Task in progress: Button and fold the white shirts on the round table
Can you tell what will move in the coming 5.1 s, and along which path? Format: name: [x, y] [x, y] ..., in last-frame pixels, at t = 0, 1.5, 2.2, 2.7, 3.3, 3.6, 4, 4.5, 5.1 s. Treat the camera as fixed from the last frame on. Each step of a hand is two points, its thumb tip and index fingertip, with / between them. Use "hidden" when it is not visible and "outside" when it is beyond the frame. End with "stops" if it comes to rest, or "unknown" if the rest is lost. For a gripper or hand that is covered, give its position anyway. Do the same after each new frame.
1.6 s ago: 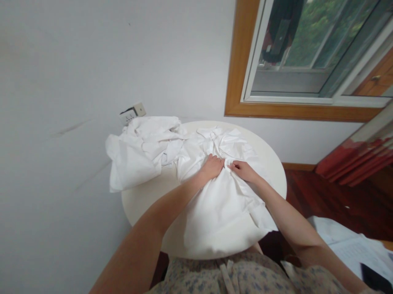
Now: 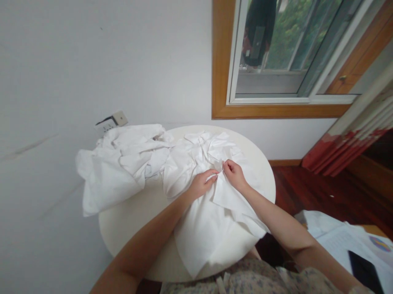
white button-up shirt: [213, 196] [212, 200] [212, 194] [211, 201] [214, 202] [215, 208] [217, 215] [172, 160] [129, 140]
left hand: [216, 177]/[220, 174] [214, 183]/[214, 184] [202, 168]/[203, 171] [202, 176]/[206, 175] [197, 186]/[191, 169] [201, 188]/[202, 175] [209, 181]/[205, 166] [151, 119]/[153, 114] [130, 139]/[123, 130]
right hand: [223, 163]/[226, 171] [214, 187]/[215, 183] [225, 170]/[228, 169] [221, 170]/[222, 174] [229, 181]/[233, 164] [228, 185]/[225, 181] [207, 185]/[199, 180] [254, 182]/[245, 176] [257, 196]/[249, 194]

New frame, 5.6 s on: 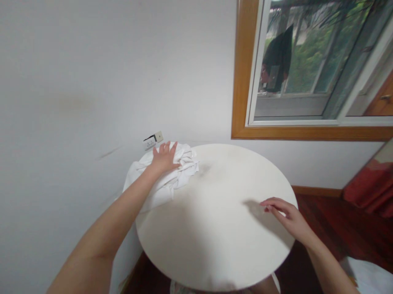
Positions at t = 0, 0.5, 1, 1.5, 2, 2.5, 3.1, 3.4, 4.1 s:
white button-up shirt: [161, 163] [158, 170] [158, 170] [158, 170] [158, 170] [158, 170] [158, 170] [160, 167] [159, 130]
left hand: [182, 163]/[178, 143] [223, 183]/[221, 176] [222, 184]/[222, 178] [222, 184]/[222, 178] [222, 184]/[222, 178] [219, 178]/[219, 167] [182, 152]/[173, 142] [179, 155]/[174, 154] [148, 102]/[140, 106]
right hand: [269, 206]/[261, 204] [232, 183]/[234, 175] [233, 183]/[234, 177] unknown

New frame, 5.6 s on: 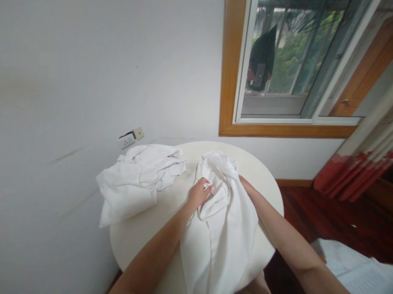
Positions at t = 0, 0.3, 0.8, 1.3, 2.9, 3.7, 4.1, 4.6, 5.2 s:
white button-up shirt: [221, 220] [217, 216] [216, 209] [221, 212] [225, 220] [223, 223] [221, 222] [221, 216] [221, 214]
left hand: [212, 186]/[208, 183] [195, 172]/[195, 172] [184, 177]/[188, 176] [220, 197]/[217, 183] [219, 179]/[220, 173] [222, 199]/[222, 190] [221, 199]/[221, 193] [214, 172]/[215, 169] [212, 173]/[218, 169]

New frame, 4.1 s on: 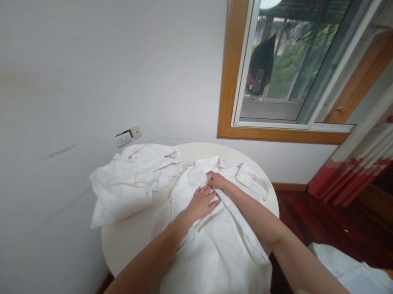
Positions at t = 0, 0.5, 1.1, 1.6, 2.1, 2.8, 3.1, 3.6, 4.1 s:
left hand: [218, 201]/[218, 195] [212, 173]/[213, 171] [209, 174]/[215, 170] [210, 176]/[212, 170] [214, 177]/[213, 170] [209, 176]/[211, 169] [208, 179]/[209, 172] stops
right hand: [209, 179]/[207, 172] [224, 178]/[222, 174] [222, 179]/[220, 174] [229, 168]/[230, 170] [244, 165]/[247, 165] [222, 173]/[223, 168] [223, 177]/[225, 171] [224, 179]/[220, 174] [210, 180]/[211, 171]

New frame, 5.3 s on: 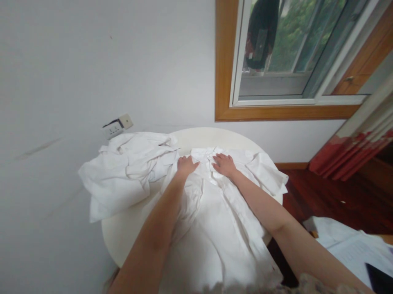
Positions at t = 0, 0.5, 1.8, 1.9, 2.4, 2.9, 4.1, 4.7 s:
left hand: [198, 163]/[191, 158] [208, 165]/[213, 161] [205, 164]/[208, 160] [205, 164]/[207, 160] [202, 161]/[204, 161] [198, 157]/[199, 159] [206, 164]/[204, 157] [205, 164]/[205, 157]
right hand: [213, 164]/[213, 157] [213, 164]/[213, 157] [211, 161]/[212, 162] [212, 160]/[212, 161] [210, 161]/[211, 165] [210, 167]/[209, 164] [212, 179]/[215, 179] [217, 161]/[215, 165]

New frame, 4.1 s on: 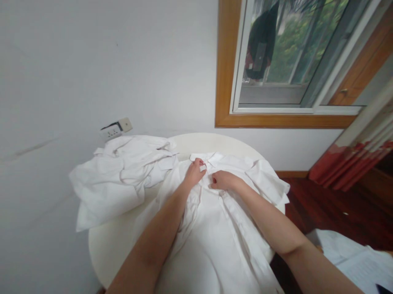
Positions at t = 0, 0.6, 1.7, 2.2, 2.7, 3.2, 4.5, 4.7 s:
left hand: [205, 170]/[203, 163] [205, 170]/[204, 162] [203, 167]/[203, 156] [201, 168]/[206, 165] [208, 164]/[208, 162] stops
right hand: [211, 186]/[214, 186] [217, 167]/[215, 171] [208, 165]/[209, 165] [212, 163]/[211, 164] [212, 163]/[211, 164] [212, 162]/[211, 162] [211, 166]/[209, 165] [209, 166]/[208, 164]

